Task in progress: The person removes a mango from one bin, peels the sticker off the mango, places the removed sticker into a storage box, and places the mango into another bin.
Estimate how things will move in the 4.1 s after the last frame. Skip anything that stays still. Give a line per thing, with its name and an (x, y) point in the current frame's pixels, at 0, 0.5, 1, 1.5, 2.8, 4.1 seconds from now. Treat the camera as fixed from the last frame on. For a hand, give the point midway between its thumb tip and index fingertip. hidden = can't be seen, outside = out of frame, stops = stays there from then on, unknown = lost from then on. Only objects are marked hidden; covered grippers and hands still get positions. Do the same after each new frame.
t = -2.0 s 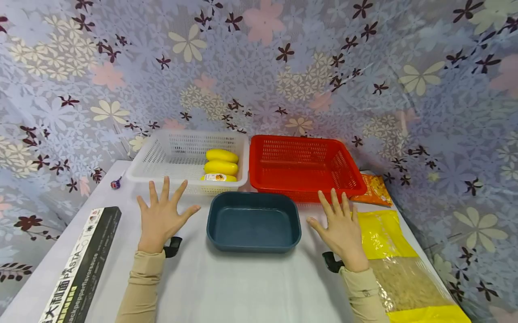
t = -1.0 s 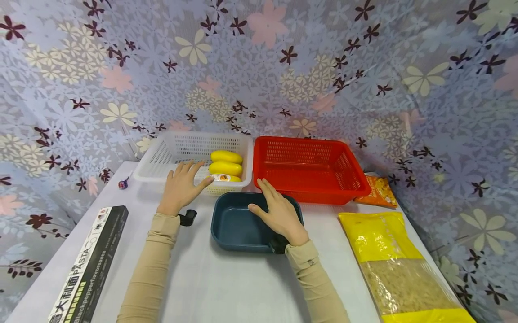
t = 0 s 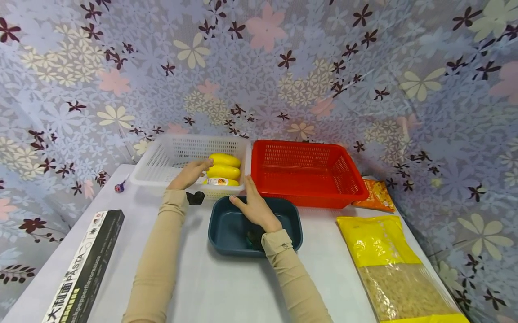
yellow mango: (223, 183) (223, 183) (223, 183) (223, 182) (226, 177) (221, 169)
white fruit label sticker: (218, 181) (218, 181) (218, 181) (220, 181) (226, 174) (220, 169)
left hand: (220, 162) (224, 168) (222, 176) (224, 178) (233, 174) (227, 168)

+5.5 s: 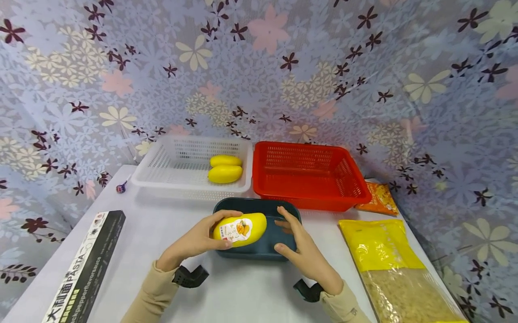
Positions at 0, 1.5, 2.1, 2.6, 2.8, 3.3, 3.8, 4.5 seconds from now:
yellow mango: (240, 229) (255, 294) (259, 292) (261, 292) (261, 292) (260, 293) (259, 291) (255, 290)
white fruit label sticker: (236, 231) (253, 293) (254, 289) (263, 291) (264, 291) (261, 293) (257, 288) (251, 223)
left hand: (245, 229) (261, 289) (263, 286) (274, 279) (274, 279) (276, 279) (274, 273) (249, 213)
right hand: (283, 224) (273, 283) (270, 288) stops

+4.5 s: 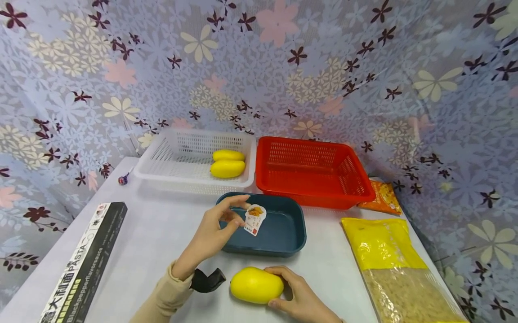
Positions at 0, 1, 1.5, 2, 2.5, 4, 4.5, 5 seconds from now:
white fruit label sticker: (254, 219) (237, 210) (244, 215) (248, 213) (248, 212) hidden hidden hidden
left hand: (253, 208) (245, 203) (254, 212) (261, 214) (262, 212) (274, 193) (279, 185) (280, 181)

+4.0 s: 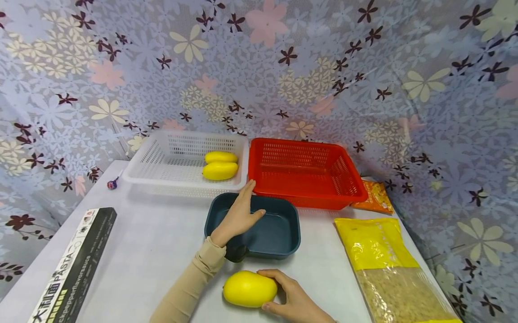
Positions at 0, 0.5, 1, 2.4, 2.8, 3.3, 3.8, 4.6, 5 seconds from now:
yellow mango: (250, 290) (250, 289) (250, 290) (274, 239) (288, 202) (289, 175) (283, 166) (284, 184) (284, 184)
left hand: (267, 195) (272, 187) (273, 183) stops
right hand: (265, 284) (265, 283) (265, 283) (291, 239) (304, 205) (304, 177) (296, 168) (291, 163) (293, 164)

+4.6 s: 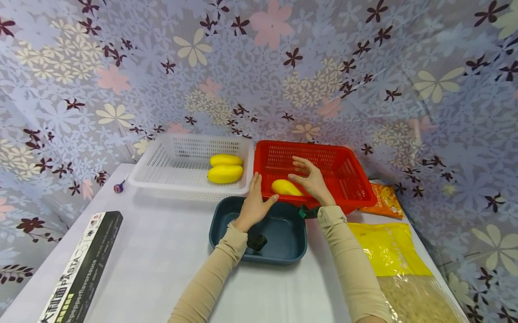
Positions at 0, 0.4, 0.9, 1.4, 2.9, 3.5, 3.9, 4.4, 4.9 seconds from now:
left hand: (275, 184) (275, 184) (273, 187) (268, 201) (228, 202) (225, 192) (220, 173) (224, 164) (231, 158)
right hand: (297, 166) (299, 167) (293, 174) (282, 182) (246, 182) (247, 178) stops

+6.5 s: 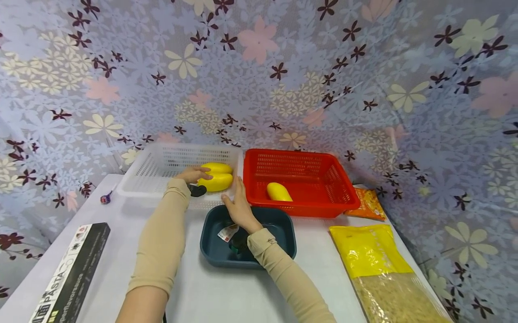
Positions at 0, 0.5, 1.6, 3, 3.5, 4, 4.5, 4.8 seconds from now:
yellow mango: (215, 182) (216, 183) hidden (215, 172) (218, 170) (227, 182) (228, 210) (226, 222)

